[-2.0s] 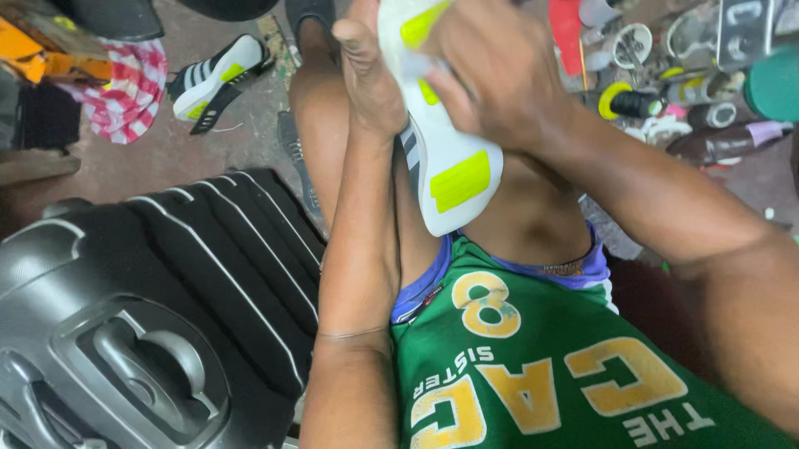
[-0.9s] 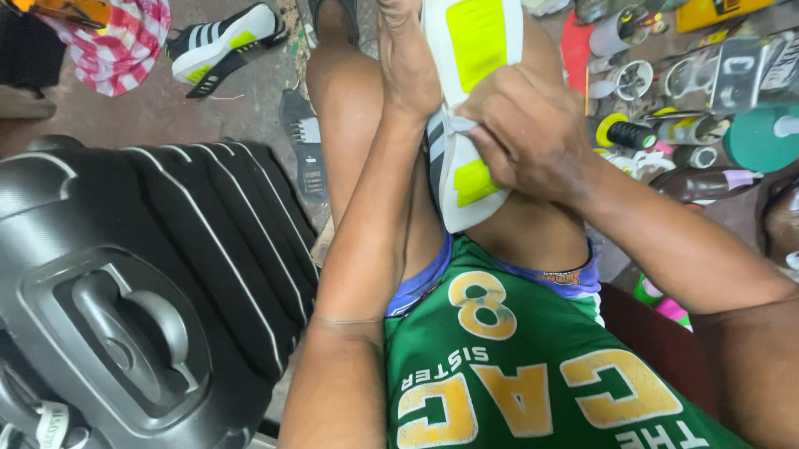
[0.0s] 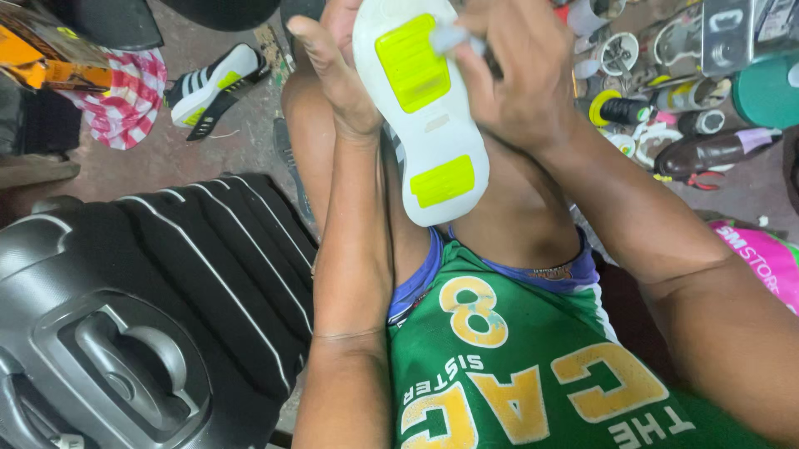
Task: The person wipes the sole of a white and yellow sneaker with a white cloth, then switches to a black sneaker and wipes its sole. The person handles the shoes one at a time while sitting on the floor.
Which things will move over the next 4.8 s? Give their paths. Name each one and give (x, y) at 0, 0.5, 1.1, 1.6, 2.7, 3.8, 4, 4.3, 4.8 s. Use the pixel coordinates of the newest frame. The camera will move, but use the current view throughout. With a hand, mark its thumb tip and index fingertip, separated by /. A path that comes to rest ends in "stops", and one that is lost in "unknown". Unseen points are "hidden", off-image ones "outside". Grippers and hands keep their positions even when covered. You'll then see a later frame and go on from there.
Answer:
black and white sneaker with neon yellow sole patches: (427, 112) (429, 102) (431, 126) (368, 122) (332, 138) (348, 141) (349, 152) (352, 152) (364, 116)
small white cloth: (452, 37) outside (394, 1) (391, 22) (290, 99) (332, 49) (330, 117) (322, 117) (344, 189)
left hand: (293, 39)/outside (342, 68)/outside (352, 65)/outside (269, 172)/outside (376, 168)/(292, 89) (395, 178)/(299, 114) (386, 182)/(309, 108) (384, 178)/(313, 107) (374, 168)/(307, 108)
right hand: (452, 56)/(465, 44) outside (416, 17)/outside (385, 46)/(390, 33) (311, 120)/(311, 103) (335, 80)/(335, 66) (336, 136)/(341, 123) (342, 141)/(340, 121) (352, 187)/(346, 169)

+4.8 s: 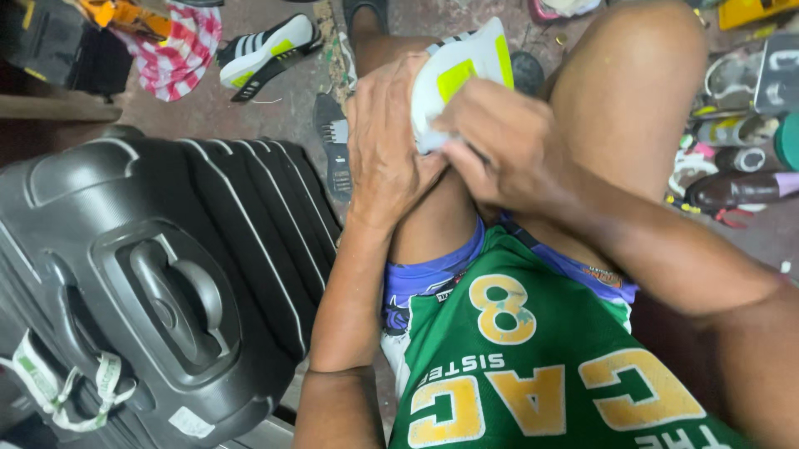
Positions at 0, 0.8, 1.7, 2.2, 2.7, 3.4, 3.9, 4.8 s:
black and white sneaker with neon yellow sole patches: (459, 75) (444, 106) (463, 48) (467, 58) (473, 50) (457, 61) (451, 80) (449, 74)
small white cloth: (433, 141) (446, 51) (410, 115) (390, 137) (387, 117) (396, 132) (439, 172) (414, 148)
left hand: (453, 132)/(411, 58) (464, 139)/(405, 68) (457, 143)/(404, 74) (435, 128)/(390, 66) (445, 134)/(396, 63) (440, 123)/(402, 64) (436, 129)/(389, 56) (439, 131)/(386, 60)
right hand: (440, 141)/(441, 120) (442, 69)/(451, 56) (422, 122)/(428, 100) (412, 134)/(409, 109) (407, 129)/(408, 104) (418, 129)/(415, 98) (444, 184)/(431, 160) (412, 133)/(423, 127)

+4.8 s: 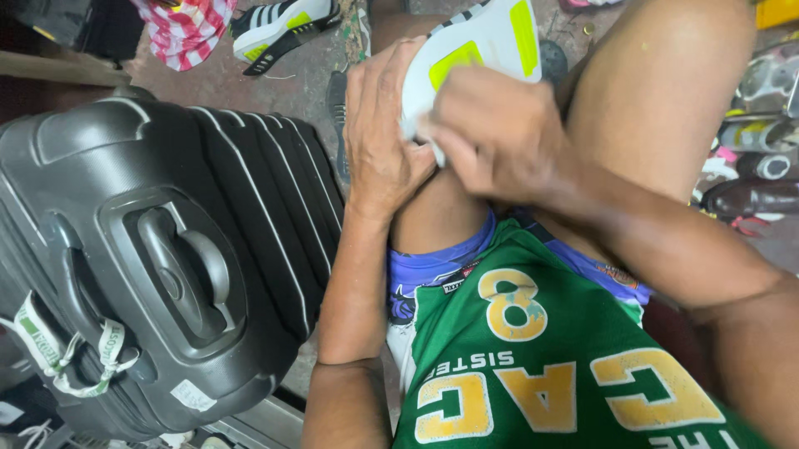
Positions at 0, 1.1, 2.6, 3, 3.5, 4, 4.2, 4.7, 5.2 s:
black and white sneaker with neon yellow sole patches: (472, 60) (466, 46) (458, 64) (455, 75) (450, 72) (435, 77) (435, 73) (449, 74) (412, 90)
small white cloth: (431, 135) (448, 114) (477, 99) (466, 101) (454, 141) (461, 89) (445, 98) (388, 157) (466, 86)
left hand: (456, 120)/(408, 40) (447, 113)/(408, 45) (449, 131)/(387, 55) (449, 128)/(375, 54) (446, 130)/(372, 53) (444, 130)/(371, 57) (443, 125)/(360, 54) (427, 129)/(370, 67) (420, 152)/(337, 81)
right hand: (430, 118)/(442, 113) (431, 103)/(437, 87) (476, 100)/(483, 88) (481, 109)/(483, 96) (457, 133)/(453, 124) (470, 88)/(467, 68) (454, 100)/(460, 80) (417, 170)/(402, 154) (494, 81)/(490, 72)

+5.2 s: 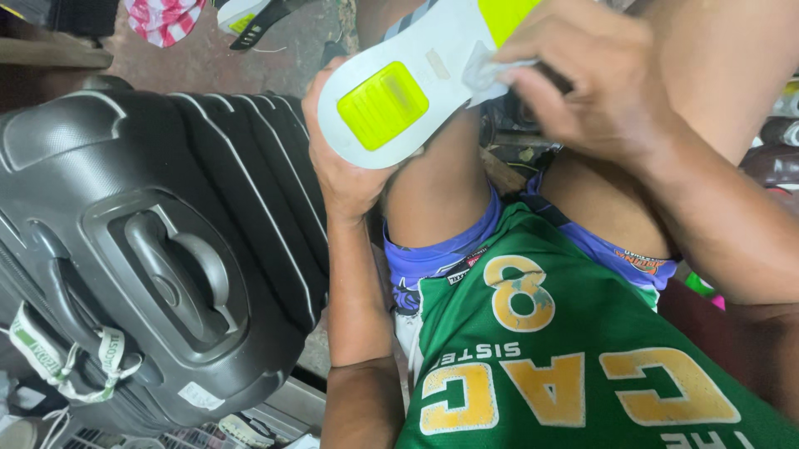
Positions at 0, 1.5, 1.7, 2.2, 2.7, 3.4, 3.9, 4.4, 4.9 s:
black and white sneaker with neon yellow sole patches: (424, 77) (429, 66) (413, 78) (457, 92) (516, 35) (493, 46) (489, 90) (497, 75) (497, 75)
small white cloth: (487, 75) outside outside outside outside (758, 76) (665, 81) (606, 72) (610, 74)
left hand: (432, 146)/(341, 68) (369, 177)/(290, 105) (320, 180)/(294, 100) (380, 99)/(418, 51) (433, 59)/(460, 37) (486, 61)/(471, 4) (503, 69)/(480, 63) (615, 44)/(598, 42) (599, 70)/(595, 71)
right hand: (518, 70)/(515, 59) outside outside outside outside (776, 92)/(766, 82) (677, 82)/(680, 79) (612, 70)/(615, 68) (617, 63)/(620, 63)

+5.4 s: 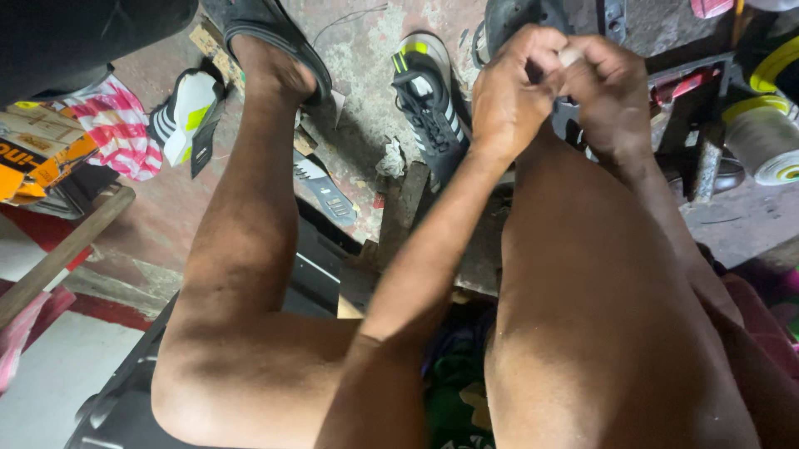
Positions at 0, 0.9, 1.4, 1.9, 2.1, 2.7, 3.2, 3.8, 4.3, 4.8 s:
small white cloth: (568, 57) hidden hidden hidden hidden outside outside outside (680, 203) (621, 136)
dark grey detached shoe sole: (320, 185) (320, 185) (294, 179) (168, 214) outside outside outside (240, 359) (255, 45) (303, 2)
left hand: (561, 76)/(557, 43) (258, 163)/(244, 161) (338, 189)/(305, 190) (218, 209)/(208, 197) (129, 290)/(103, 282) outside outside (237, 327)/(172, 293) (219, 58)/(192, 45) (214, 44)/(248, 24)
right hand: (571, 58)/(557, 54) (422, 54)/(434, 46) (128, 204)/(121, 160) (289, 303)/(302, 237) (368, 444)/(367, 346) outside outside outside (709, 186)/(708, 201) (560, 71)/(562, 57)

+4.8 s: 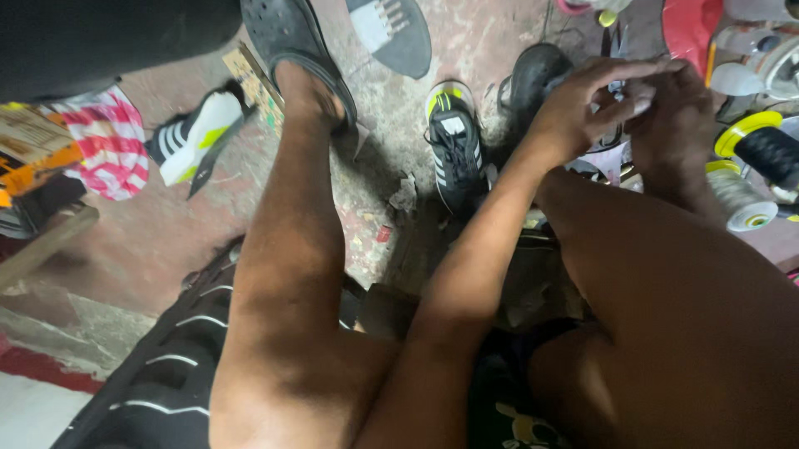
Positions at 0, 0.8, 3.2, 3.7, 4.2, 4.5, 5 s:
small white cloth: (716, 159) (635, 93) hidden hidden (586, 51) (595, 93) (722, 173)
dark grey detached shoe sole: (385, 25) (385, 25) (385, 25) (385, 25) (388, 17) (390, 13) (310, 13)
clear glass bottle: hidden hidden (509, 43) hidden hidden hidden outside
left hand: (285, 37)/(318, 26) (282, 33)/(316, 17) (521, 62)/(511, 8) outside unknown
right hand: (639, 103)/(642, 90) (661, 93)/(657, 80) unknown

